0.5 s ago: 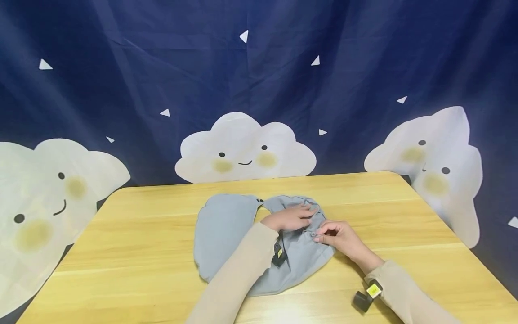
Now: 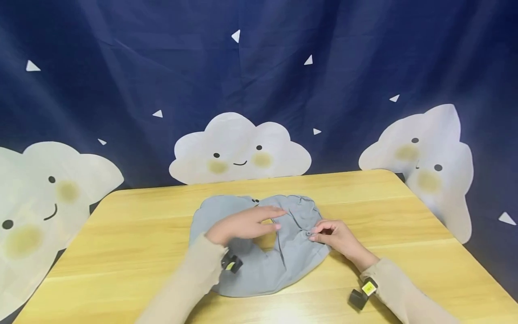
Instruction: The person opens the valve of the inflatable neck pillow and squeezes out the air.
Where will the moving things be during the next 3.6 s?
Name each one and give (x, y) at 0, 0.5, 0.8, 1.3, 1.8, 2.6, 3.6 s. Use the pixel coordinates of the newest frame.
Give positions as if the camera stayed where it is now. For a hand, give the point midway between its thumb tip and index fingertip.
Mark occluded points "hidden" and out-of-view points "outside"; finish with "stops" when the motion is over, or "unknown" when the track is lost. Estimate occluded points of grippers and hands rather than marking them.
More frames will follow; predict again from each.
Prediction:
left hand: (283, 219) (238, 227) (242, 250) (243, 256) (245, 259) (270, 248) (294, 255)

